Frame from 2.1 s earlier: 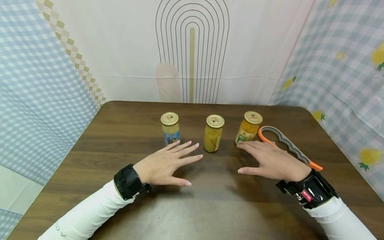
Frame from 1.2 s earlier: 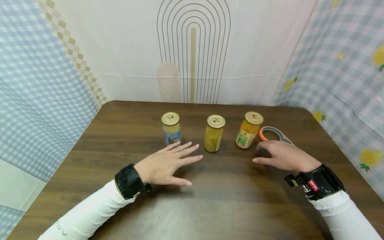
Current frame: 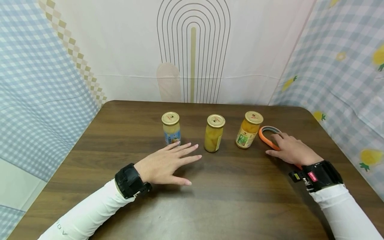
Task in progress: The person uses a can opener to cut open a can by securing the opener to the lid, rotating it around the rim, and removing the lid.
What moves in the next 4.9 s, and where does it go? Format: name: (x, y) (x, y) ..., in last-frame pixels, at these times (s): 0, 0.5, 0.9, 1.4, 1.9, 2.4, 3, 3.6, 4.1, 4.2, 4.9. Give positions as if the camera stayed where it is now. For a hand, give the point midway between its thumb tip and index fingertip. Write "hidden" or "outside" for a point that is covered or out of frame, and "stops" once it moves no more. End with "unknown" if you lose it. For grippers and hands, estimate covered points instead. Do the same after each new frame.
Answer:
orange and gray jar opener: (274, 137) (274, 137) (279, 142) (279, 144) (280, 142) (280, 141) (281, 132) (285, 125) (290, 118) (290, 117) (287, 114)
right hand: (269, 144) (277, 145) (283, 148) (285, 151) (288, 150) (286, 149) (284, 138) (288, 127) (291, 123) (291, 122) (289, 116)

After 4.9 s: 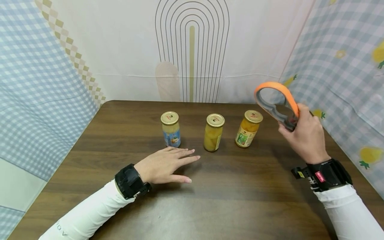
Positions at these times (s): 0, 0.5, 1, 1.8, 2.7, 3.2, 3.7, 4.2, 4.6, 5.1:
orange and gray jar opener: (287, 113) (270, 120) (264, 132) (253, 147) (251, 151) (250, 151) (250, 152) (251, 153) stops
right hand: (289, 115) (276, 122) (270, 128) (261, 139) (259, 140) (258, 140) (258, 141) (257, 143) stops

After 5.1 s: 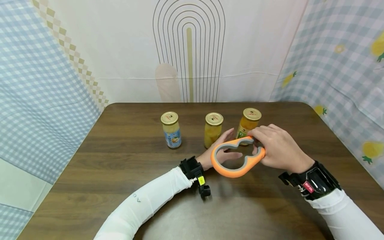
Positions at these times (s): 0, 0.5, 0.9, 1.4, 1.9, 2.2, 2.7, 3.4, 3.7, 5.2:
jar of orange fruit with green label and gold lid: (248, 126) (248, 126) (248, 126) (248, 126) (248, 125) (248, 125) (248, 127) (247, 131) (246, 133) (237, 144)
left hand: (238, 139) (242, 133) (244, 128) (246, 126) (248, 125) (251, 128) (252, 131) (258, 140) (258, 141) (246, 148)

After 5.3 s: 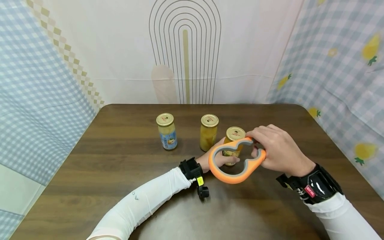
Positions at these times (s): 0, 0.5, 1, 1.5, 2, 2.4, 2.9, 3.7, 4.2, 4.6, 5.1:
orange and gray jar opener: (248, 155) (249, 155) (248, 155) (247, 156) (245, 157) (239, 159) (227, 157) (221, 159) (220, 160) stops
jar of orange fruit with green label and gold lid: (232, 145) (230, 148) (226, 151) (222, 156) (218, 165) (216, 170) stops
left hand: (242, 149) (239, 152) (235, 155) (233, 161) (225, 168) (224, 175) (225, 172) (226, 168) (226, 166) (226, 168) (225, 168)
right hand: (253, 143) (254, 142) (253, 143) (252, 143) (251, 144) (245, 145) (236, 143) (230, 144) (228, 146) stops

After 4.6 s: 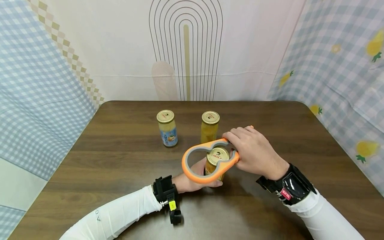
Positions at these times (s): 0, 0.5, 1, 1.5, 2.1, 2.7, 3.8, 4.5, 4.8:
right hand: (228, 144) (226, 144) (226, 145) (233, 149) (238, 158) (239, 162) (238, 161) (239, 159) (239, 157)

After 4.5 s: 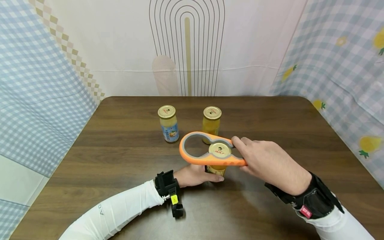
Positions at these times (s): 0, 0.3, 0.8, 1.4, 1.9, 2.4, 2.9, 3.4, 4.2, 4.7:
left hand: (227, 166) (226, 166) (228, 164) (228, 161) (227, 159) (227, 157) (226, 157) (226, 163) (226, 164) (226, 170)
right hand: (241, 155) (241, 153) (240, 149) (239, 145) (238, 143) (236, 139) (237, 137) (235, 135) (231, 132) (233, 131)

